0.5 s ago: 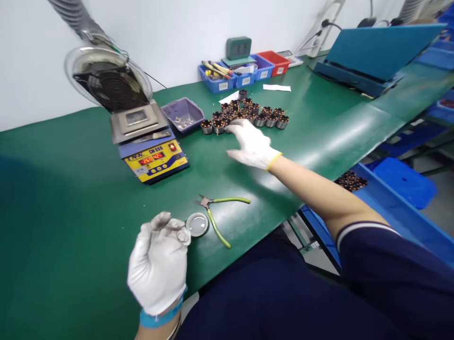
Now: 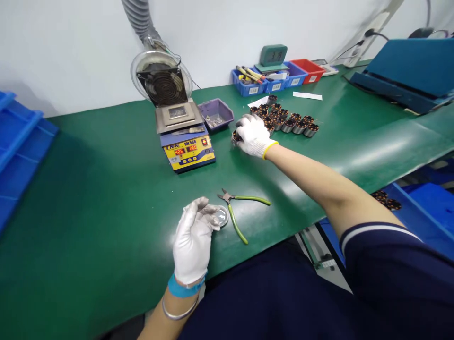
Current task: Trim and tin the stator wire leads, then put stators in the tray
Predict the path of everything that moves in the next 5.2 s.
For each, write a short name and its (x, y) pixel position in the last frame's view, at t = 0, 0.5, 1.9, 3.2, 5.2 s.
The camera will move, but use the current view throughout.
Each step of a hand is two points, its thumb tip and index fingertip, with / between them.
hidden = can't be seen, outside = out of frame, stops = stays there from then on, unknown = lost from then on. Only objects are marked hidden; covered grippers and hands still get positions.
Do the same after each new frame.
copper-wound stator: (238, 138) (210, 224) (225, 227) (242, 210) (181, 87)
left hand: (194, 200)/(203, 201) (189, 204)/(214, 208) (237, 226)/(227, 213) (159, 208)/(174, 222) (169, 207)/(182, 211)
right hand: (235, 143)/(237, 139) (224, 235)/(220, 228) (271, 224)/(258, 218) (242, 214)/(231, 198) (176, 102)/(179, 95)

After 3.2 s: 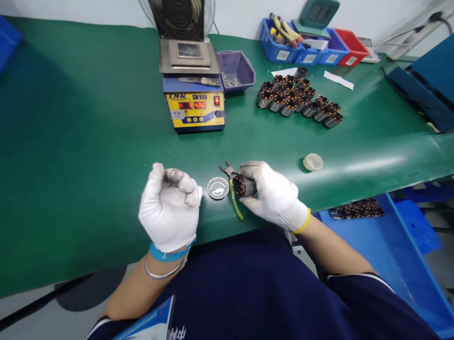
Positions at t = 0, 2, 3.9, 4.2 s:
copper-wound stator: (244, 186) (198, 7) (379, 216) hidden
left hand: (154, 163)/(173, 181) (167, 164)/(182, 172) (168, 161)/(189, 172) (167, 163)/(191, 169)
right hand: (244, 190)/(236, 170) (190, 31)/(195, 22) (358, 204)/(384, 203) (283, 131)/(290, 107)

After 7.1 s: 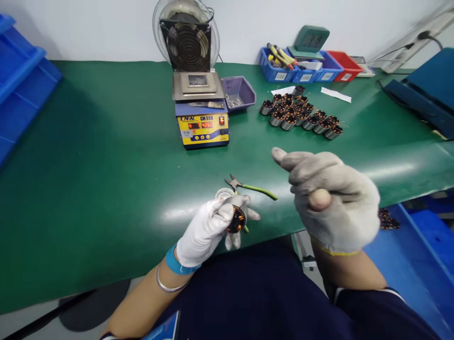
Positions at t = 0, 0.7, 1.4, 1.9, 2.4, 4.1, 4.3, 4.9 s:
copper-wound stator: (235, 215) (256, 199) (240, 197) (235, 190) (230, 81) (361, 182) (386, 245) (343, 237)
left hand: (234, 208)/(251, 207) (211, 195)/(211, 220) (168, 180)/(185, 187) (164, 183)/(181, 189) (178, 183)/(193, 183) unknown
right hand: (288, 207)/(280, 196) (261, 210)/(253, 185) (244, 205)/(231, 186) (233, 192)/(232, 193) (222, 84)/(221, 74) (360, 183)/(371, 166) (373, 235)/(386, 235) (341, 232)/(345, 230)

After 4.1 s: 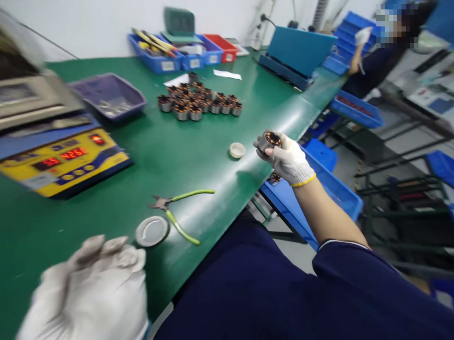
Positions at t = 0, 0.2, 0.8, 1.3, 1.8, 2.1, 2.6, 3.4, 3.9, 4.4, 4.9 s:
copper-wound stator: (268, 144) (303, 178) (281, 187) hidden hidden hidden hidden hidden hidden hidden hidden
copper-wound stator: (182, 112) (182, 112) (182, 112) (182, 112) (166, 163) (137, 250) (126, 245) (130, 284) (140, 280) (165, 261) (184, 217)
right hand: (263, 149)/(265, 131) (293, 177)/(299, 172) (277, 186)/(279, 183) (191, 133)/(186, 111) (167, 173)/(170, 164) (136, 282)/(129, 243) (136, 228)/(142, 211) (111, 290)/(112, 295) (133, 277)/(128, 280) (170, 270)/(130, 252) (186, 226)/(161, 211)

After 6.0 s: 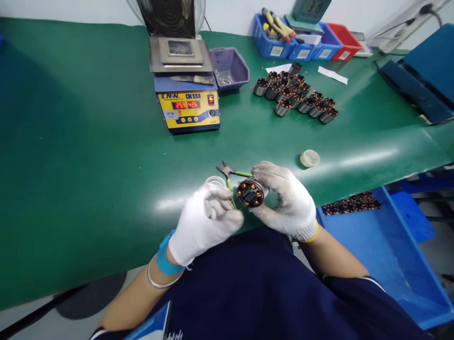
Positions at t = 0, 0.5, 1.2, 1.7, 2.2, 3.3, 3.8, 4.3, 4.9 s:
copper-wound stator: (251, 194) (236, 185) (226, 176) (207, 101) (186, 13) (346, 154) (336, 227) hidden hidden
left hand: (235, 197)/(226, 210) (163, 169)/(169, 186) (156, 172)/(163, 185) (165, 175)/(174, 179) (171, 173)/(182, 173) (163, 178)/(178, 176) unknown
right hand: (253, 200)/(250, 179) (241, 191)/(229, 171) (228, 178)/(221, 179) unknown

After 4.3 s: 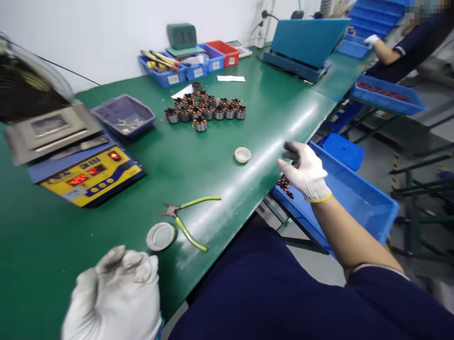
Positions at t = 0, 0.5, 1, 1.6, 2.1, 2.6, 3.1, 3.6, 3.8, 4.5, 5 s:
copper-wound stator: (200, 124) (201, 132) (151, 265) (140, 323) (132, 319) (151, 259) (172, 261) (184, 218) (181, 222) (169, 225) (72, 116)
left hand: (83, 271)/(109, 255) (93, 263)/(113, 254) (115, 270)/(155, 262) (73, 287)/(90, 309) (73, 294)/(101, 304) (150, 266)/(145, 236) (155, 269)/(146, 260) (40, 302)/(81, 310) (37, 306)/(82, 312) (31, 315)/(57, 302) (58, 295)/(78, 274)
right hand: (277, 161)/(283, 142) (196, 136)/(192, 124) (145, 281)/(122, 277) outside/(92, 326) (104, 328)/(108, 319) (159, 276)/(140, 246) (181, 256)/(123, 254) (190, 224)/(158, 212) (186, 227)/(156, 219) (156, 237)/(160, 238) (30, 110)/(43, 100)

